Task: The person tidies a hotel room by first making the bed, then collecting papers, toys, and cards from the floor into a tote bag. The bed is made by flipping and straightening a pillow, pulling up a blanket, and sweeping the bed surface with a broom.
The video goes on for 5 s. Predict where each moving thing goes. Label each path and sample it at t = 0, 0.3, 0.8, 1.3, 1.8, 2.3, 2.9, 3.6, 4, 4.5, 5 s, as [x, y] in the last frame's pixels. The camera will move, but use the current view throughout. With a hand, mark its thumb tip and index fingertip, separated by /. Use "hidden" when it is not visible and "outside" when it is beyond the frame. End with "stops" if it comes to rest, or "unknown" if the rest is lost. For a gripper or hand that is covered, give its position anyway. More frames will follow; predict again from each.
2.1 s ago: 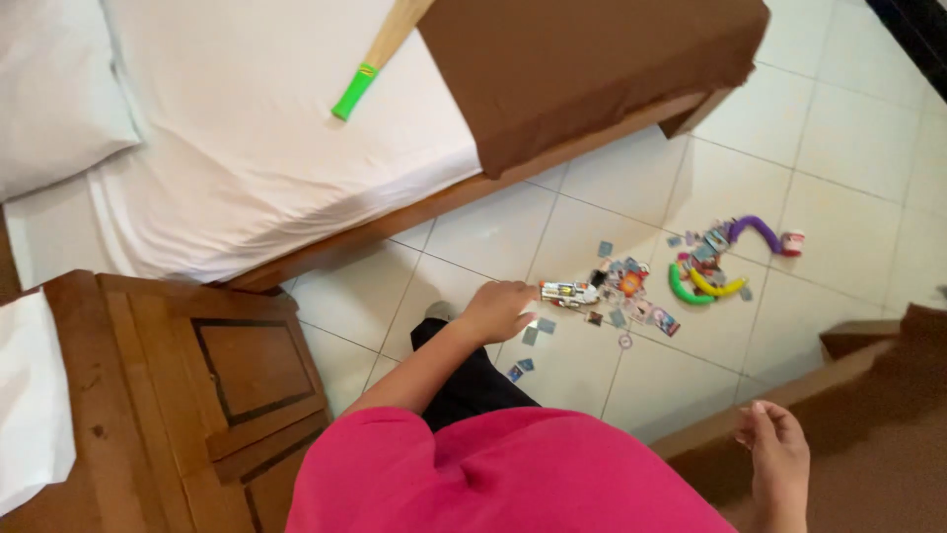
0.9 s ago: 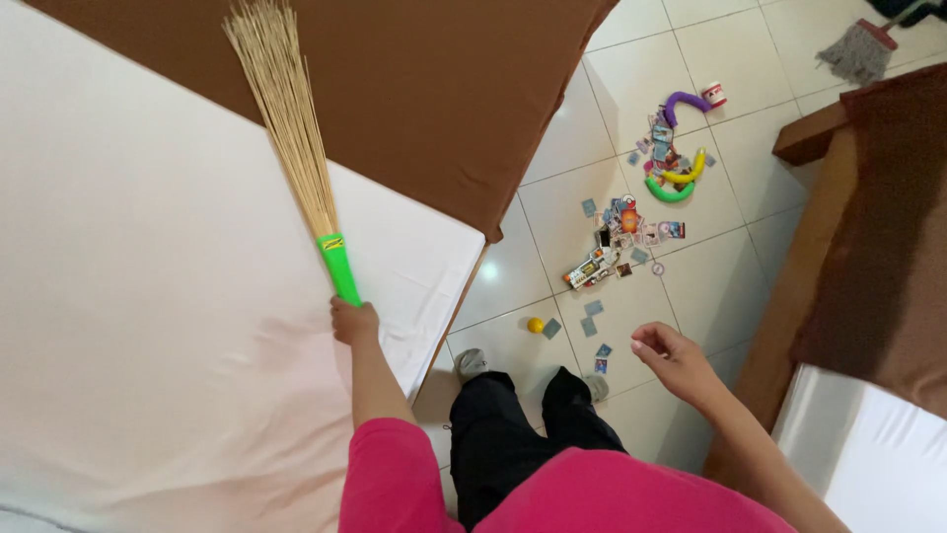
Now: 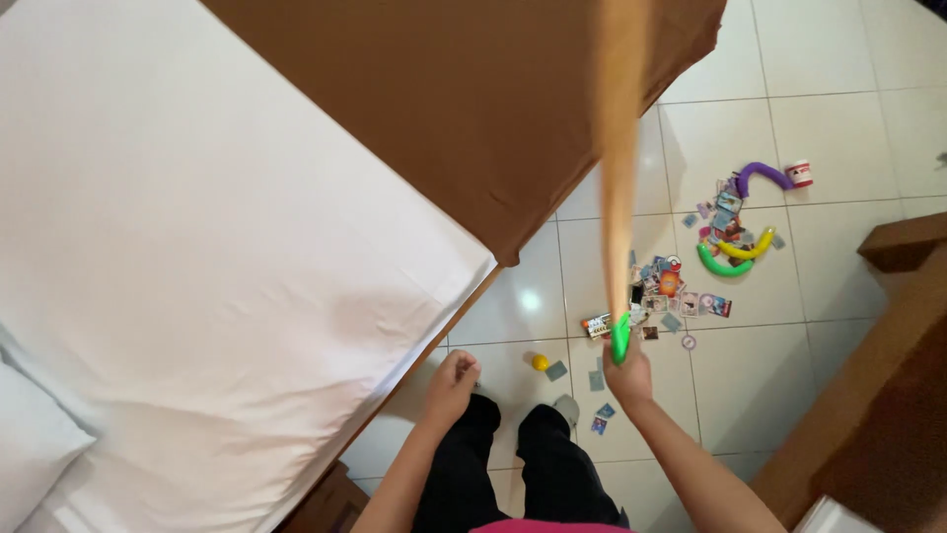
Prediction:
straw broom with green handle: [618, 185] [553, 256] [511, 303] [568, 112] [843, 150] [749, 43] outside outside outside outside outside
left hand: [483, 371]/[479, 368] [476, 371]/[473, 369] [489, 325]/[485, 326] [447, 265]/[434, 254] [503, 292]/[462, 240] [518, 280]/[475, 228] [519, 279]/[477, 228] [520, 279]/[474, 229] [518, 279]/[470, 230] [519, 267]/[474, 216] [507, 258]/[484, 213]
right hand: [611, 350]/[624, 338] [620, 394]/[628, 385] [578, 413]/[577, 400] [553, 351]/[561, 340] [668, 287]/[670, 292] [514, 322]/[515, 329] [572, 216]/[575, 225] [603, 252]/[593, 263] [554, 227]/[555, 240] [578, 241]/[575, 253] [574, 287]/[563, 303]

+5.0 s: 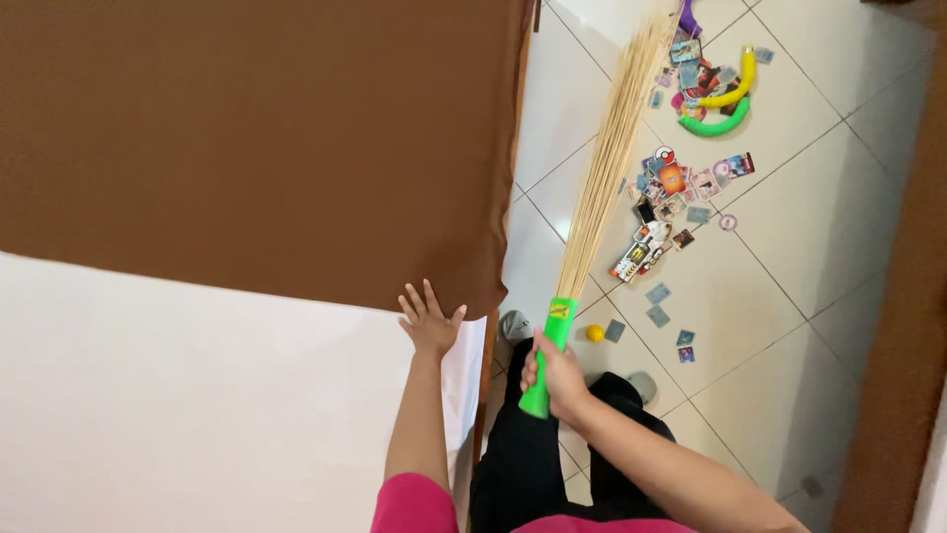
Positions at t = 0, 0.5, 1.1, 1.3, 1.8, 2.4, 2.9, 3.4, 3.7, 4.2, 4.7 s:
straw broom with green handle: [595, 215] [579, 311] [909, 331] outside [826, 272] [655, 317] [782, 163] [806, 132] [713, 193] [748, 308] [772, 320]
left hand: [469, 310]/[423, 281] [492, 352]/[463, 322] [625, 377]/[625, 355] [651, 369]/[649, 346] [686, 308]/[685, 288] [654, 307]/[649, 297] [706, 268]/[702, 264] [669, 321]/[666, 318] [679, 321]/[675, 319] [667, 340]/[663, 338] [708, 380]/[704, 377]
right hand: [535, 333]/[535, 351] [596, 409]/[610, 421] [758, 469]/[769, 473] [786, 456]/[803, 458] [814, 411]/[830, 415] [730, 414]/[731, 401] [741, 290]/[748, 299] [762, 255]/[766, 252] [713, 256]/[719, 267] [742, 394]/[749, 414] [752, 403]/[755, 417]

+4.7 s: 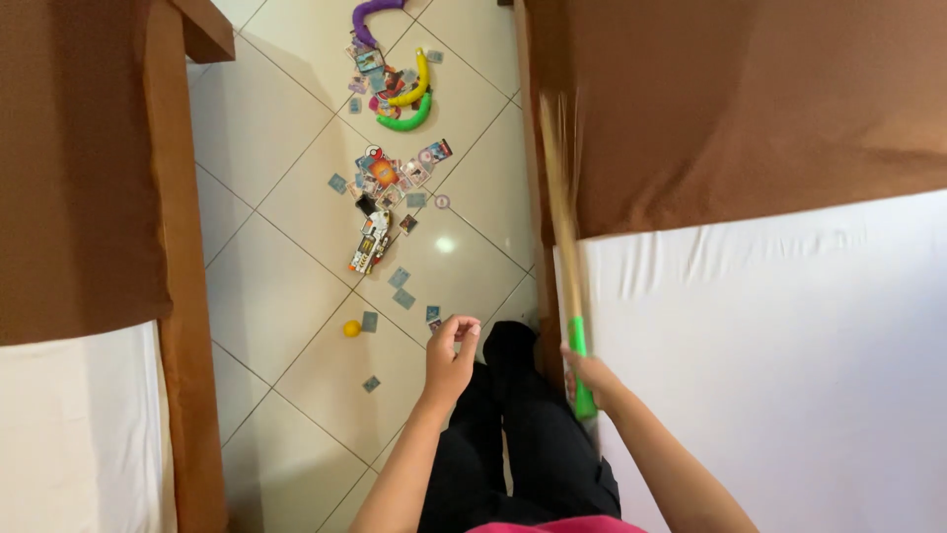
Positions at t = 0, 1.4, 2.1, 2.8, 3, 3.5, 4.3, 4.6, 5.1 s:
straw broom with green handle: [568, 259] [873, 304] [935, 296] outside outside [899, 298] [888, 185] [781, 243] [816, 50]
left hand: [476, 327]/[477, 325] [615, 291]/[611, 291] [673, 278]/[667, 280] [644, 98]/[640, 97] [652, 114]/[660, 91] [659, 132]/[664, 67] [668, 115]/[680, 58] [658, 118]/[690, 72] outside
right hand: [561, 341]/[568, 354] [716, 332]/[701, 345] [835, 267]/[812, 273] [873, 204]/[849, 209] [876, 215]/[851, 211] [801, 247]/[779, 247] [720, 172]/[704, 179] [655, 230]/[639, 238] [672, 87]/[681, 102]

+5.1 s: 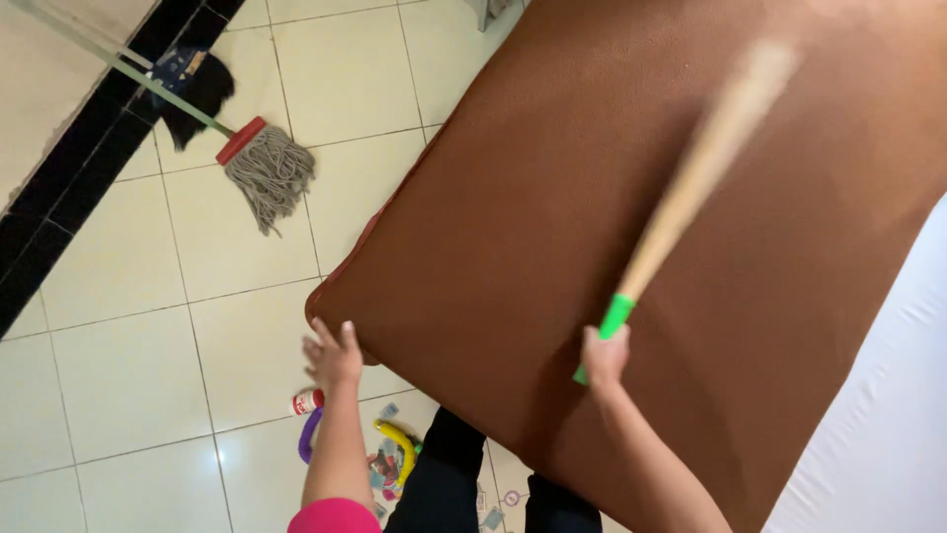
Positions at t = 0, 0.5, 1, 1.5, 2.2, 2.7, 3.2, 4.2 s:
straw broom with green handle: [673, 215] [545, 207] [387, 436] [617, 291] [692, 479] [620, 339] outside [742, 350]
left hand: [350, 327]/[317, 321] [312, 370]/[296, 360] [268, 364]/[259, 342] [411, 322]/[408, 295] [661, 414]/[664, 405] outside/[772, 530] outside/[754, 527] [841, 485]/[835, 476]
right hand: [595, 332]/[612, 331] [547, 345]/[553, 329] [501, 488]/[500, 467] [557, 418]/[561, 413] [593, 530]/outside [576, 508]/[587, 506] outside [709, 449]/[699, 451]

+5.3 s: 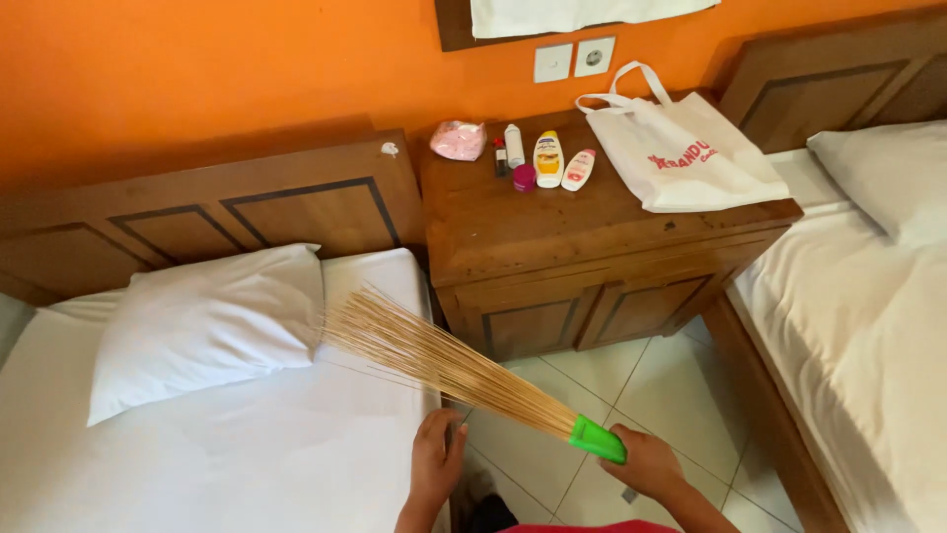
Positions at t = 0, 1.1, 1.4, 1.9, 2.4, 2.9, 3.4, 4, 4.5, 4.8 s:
straw broom with green handle: [481, 382] [525, 250] [517, 258] [523, 261] [523, 261] [523, 261] hidden hidden hidden hidden
white tote bag with red logo: [684, 154] [684, 154] [747, 123] [766, 165] [757, 381] outside outside outside outside outside
left hand: [460, 425]/[457, 415] [537, 234]/[530, 210] [567, 212]/[561, 195] [606, 144]/[604, 125] [674, 271]/[708, 249] [678, 498]/[691, 500] outside outside outside outside
right hand: [601, 459]/[612, 445] [648, 179]/[661, 156] [707, 173]/[722, 136] [816, 229]/[820, 212] [822, 507]/[824, 499] outside outside outside outside outside

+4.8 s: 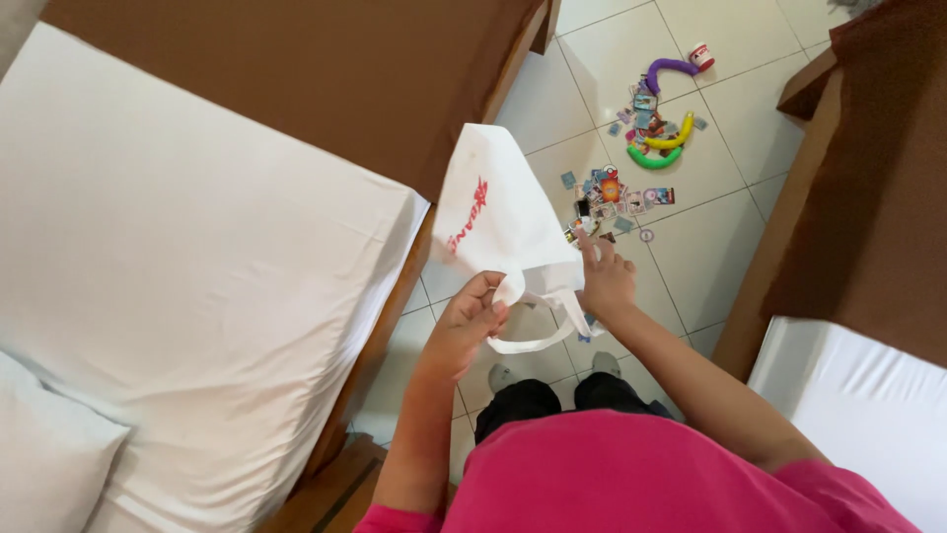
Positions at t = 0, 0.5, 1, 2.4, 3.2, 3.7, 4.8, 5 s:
white tote bag with red logo: [500, 222] [553, 203] [529, 194] [566, 157] [563, 152] [562, 143] [571, 135] [569, 135]
light blue card: [572, 251] [572, 251] [572, 251] [572, 251] [572, 251] [628, 246] [607, 283] [604, 280]
dark blue card: [570, 292] [570, 292] [570, 292] [570, 292] [570, 292] [609, 299] hidden hidden
blue and purple picture card: [576, 309] [576, 309] [576, 309] [576, 309] [576, 309] [576, 309] [602, 305] [600, 299]
left hand: [501, 301]/[510, 282] [479, 251]/[470, 222] [501, 213]/[496, 205] [540, 148]/[542, 142] [543, 150]/[546, 146] [546, 147]/[548, 145] [562, 146]/[562, 146] [560, 147]/[562, 147]
right hand: [578, 289]/[581, 227] [629, 226]/[615, 236] [622, 250]/[624, 247] [579, 249]/[580, 243] [586, 240]/[582, 237] [612, 246]/[606, 220] [621, 255]/[612, 237] [623, 247]/[610, 235]

